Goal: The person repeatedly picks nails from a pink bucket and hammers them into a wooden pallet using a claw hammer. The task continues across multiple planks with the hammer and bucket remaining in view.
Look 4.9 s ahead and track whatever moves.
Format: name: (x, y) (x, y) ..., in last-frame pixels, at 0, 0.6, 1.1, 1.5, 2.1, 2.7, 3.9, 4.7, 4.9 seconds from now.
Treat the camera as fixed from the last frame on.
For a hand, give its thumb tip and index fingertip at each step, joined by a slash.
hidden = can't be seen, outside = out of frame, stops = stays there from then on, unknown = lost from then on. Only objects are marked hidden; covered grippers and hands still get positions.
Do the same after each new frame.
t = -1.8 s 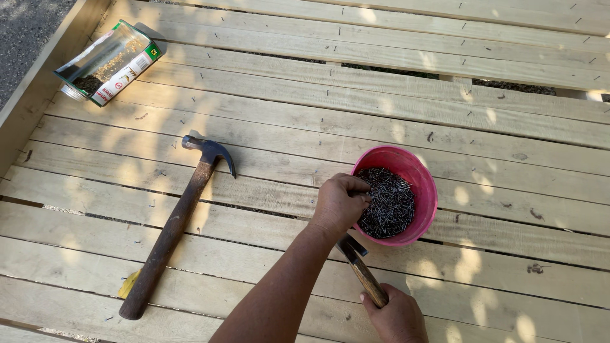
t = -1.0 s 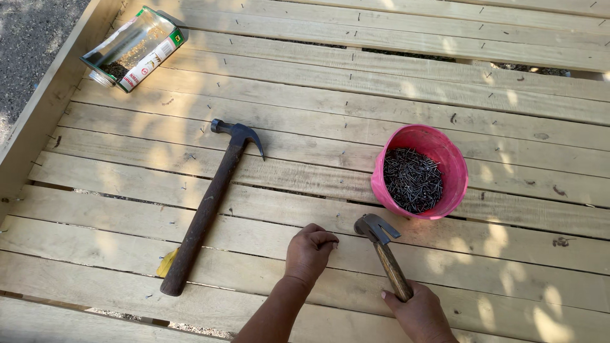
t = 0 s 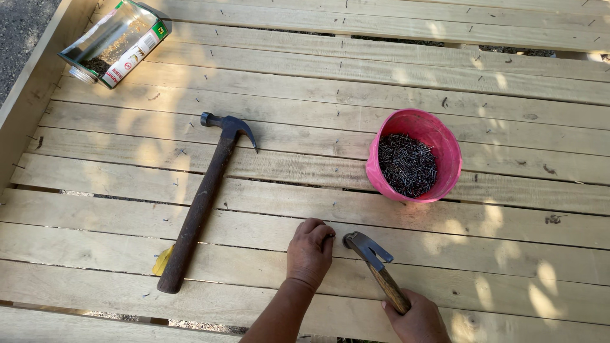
claw hammer with light wooden handle: (379, 272) (380, 272) (380, 266) (369, 269) (368, 264) (368, 268) (378, 264) (369, 264) (370, 262)
small metal nail: (333, 235) (333, 236) (334, 237) (331, 236) hidden hidden (369, 277) stops
left hand: (330, 237)/(331, 236) (332, 235)/(333, 238) (332, 236)/(333, 237) (328, 235)/(330, 236) (315, 231)/(317, 232) (316, 233)/(318, 233) (395, 183)/(403, 178) (404, 168)/(407, 164) (402, 163)/(406, 159)
right hand: (383, 304)/(391, 300) (383, 304)/(391, 302) (375, 302)/(387, 295) (368, 303)/(379, 296) (367, 294)/(378, 289) (366, 303)/(376, 302) (387, 282)/(393, 281) (382, 284)/(391, 287) (383, 283)/(391, 286)

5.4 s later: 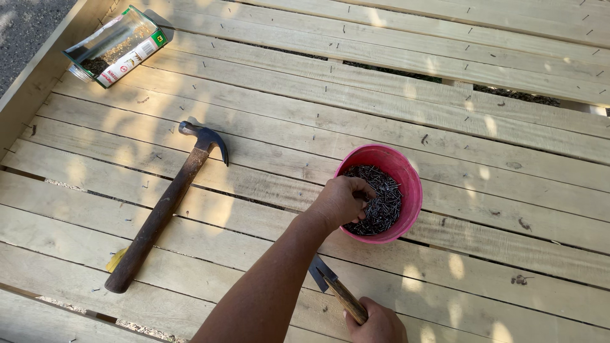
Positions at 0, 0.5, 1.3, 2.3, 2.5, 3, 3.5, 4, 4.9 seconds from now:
claw hammer with light wooden handle: (340, 290) (343, 287) (353, 299) (349, 336) (350, 337) (347, 331) (339, 320) (338, 317) (336, 311)
small metal nail: (371, 199) (367, 204) (283, 279) (289, 284) (290, 285) (292, 286) (289, 286) (279, 279) (287, 284)
left hand: (365, 203)/(375, 197) (357, 210)/(370, 202) (282, 279)/(281, 277) (287, 284)/(288, 286) (289, 285)/(289, 286) (291, 285)/(291, 288) (290, 286)/(290, 286) (277, 279)/(278, 277) (283, 286)/(284, 285)
right hand: (347, 311)/(354, 318) (348, 310)/(357, 312) (354, 336)/(365, 319) outside outside outside outside outside/(343, 334) outside

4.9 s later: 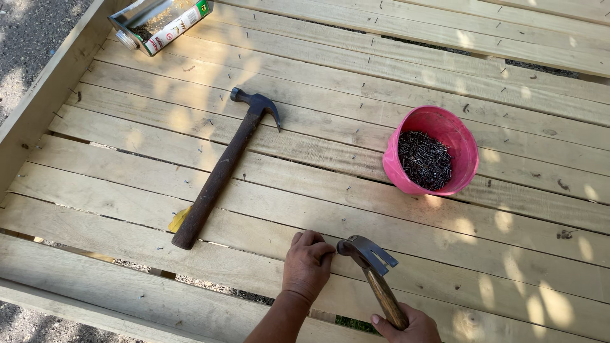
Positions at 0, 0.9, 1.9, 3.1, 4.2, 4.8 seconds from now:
claw hammer with light wooden handle: (376, 281) (374, 284) (387, 259) (391, 259) (399, 255) (402, 271)
small metal nail: hidden hidden hidden hidden (420, 175) (331, 219)
left hand: (330, 254)/(332, 253) (317, 246)/(319, 247) (414, 181)/(427, 176) (411, 160)/(416, 160) (410, 182)/(422, 174) (329, 220)/(329, 216)
right hand: (372, 314)/(383, 312) (379, 317)/(387, 310) (405, 283)/(411, 280) (403, 279)/(410, 281) (407, 273)/(414, 276) (409, 302)/(415, 293)

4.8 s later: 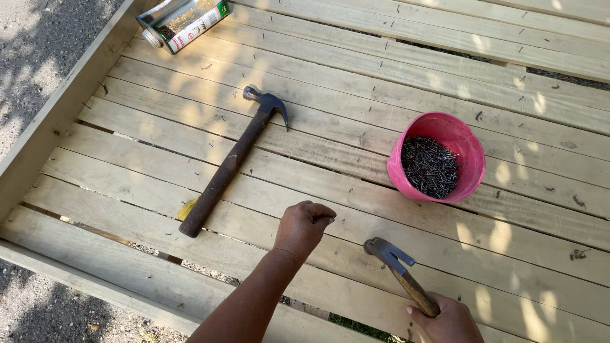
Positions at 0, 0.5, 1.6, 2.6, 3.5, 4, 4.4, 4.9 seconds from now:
claw hammer with light wooden handle: (403, 277) (384, 314) (385, 314) (382, 305) (382, 308) (381, 300) (374, 309) (369, 307)
small metal nail: (333, 219) (321, 275) (327, 290) (327, 286) (326, 283) stops
left hand: (331, 220)/(331, 216) (322, 272)/(324, 270) (329, 282)/(328, 283) (328, 283)/(328, 283) (326, 282)/(326, 282) (307, 271)/(308, 273) (304, 270)/(308, 273) (303, 268)/(307, 270)
right hand: (408, 310)/(416, 301) (395, 341)/(400, 335) outside/(401, 341) (385, 340)/(396, 330) (378, 341)/(390, 333) (377, 331)/(392, 331) (374, 340)/(384, 325) (370, 342)/(380, 328)

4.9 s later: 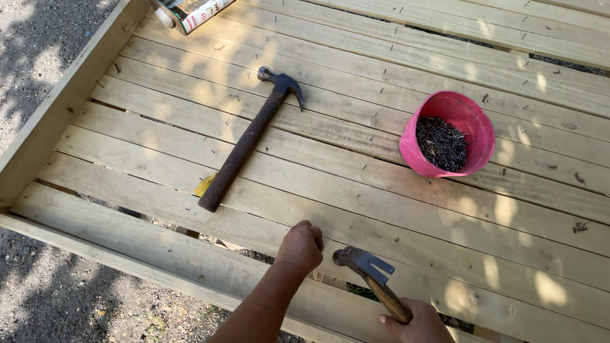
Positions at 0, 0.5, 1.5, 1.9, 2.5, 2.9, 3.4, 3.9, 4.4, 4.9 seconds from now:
claw hammer with light wooden handle: (376, 286) (406, 261) (384, 279) (385, 278) (389, 273) (394, 270) (398, 264) (407, 250) (410, 245) (395, 310)
small metal nail: hidden hidden hidden hidden hidden hidden (409, 144) (316, 258) (328, 289) (328, 294)
left hand: (313, 248)/(318, 250) (339, 213)/(343, 215) (420, 170)/(428, 171) (432, 152)/(438, 152) (423, 160)/(426, 139) (418, 163)/(425, 154) (409, 145)/(408, 142) (314, 254)/(318, 252) (327, 289)/(329, 288) (324, 292)/(326, 293)
right hand: (379, 318)/(387, 306) (414, 288)/(421, 285) (392, 286)/(395, 285) (392, 286)/(394, 285) (403, 290)/(409, 292) (405, 288)/(411, 287) (407, 284)/(413, 283) (417, 273)/(424, 267) (417, 279)/(428, 278) (411, 331)/(414, 321)

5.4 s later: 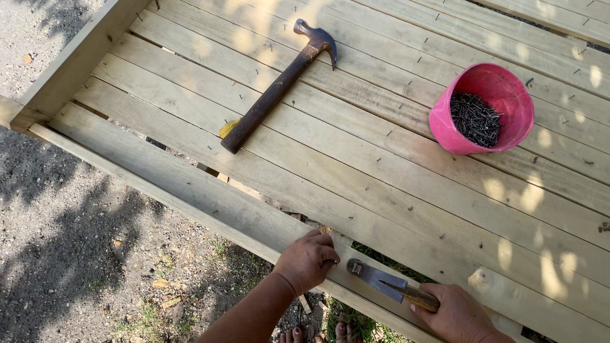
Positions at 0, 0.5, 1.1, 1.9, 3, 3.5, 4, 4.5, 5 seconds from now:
claw hammer with light wooden handle: (398, 289) (399, 289) (395, 284) (408, 278) (398, 274) (487, 222) (536, 205) (542, 191) (533, 200)
left hand: (336, 264)/(334, 263) (336, 260)/(336, 261) (333, 256)/(337, 256) (318, 230)/(312, 224) (317, 239)/(311, 223) (436, 137)/(442, 135) (447, 153)/(448, 128) (458, 141)/(453, 93) (452, 126)/(454, 119)
right hand: (411, 307)/(415, 303) (408, 314)/(415, 304) (400, 310)/(409, 305) (395, 297)/(403, 285) (395, 295)/(403, 287) (473, 255)/(483, 267) (513, 230)/(521, 244) (520, 210)/(523, 225) (515, 216)/(522, 230)

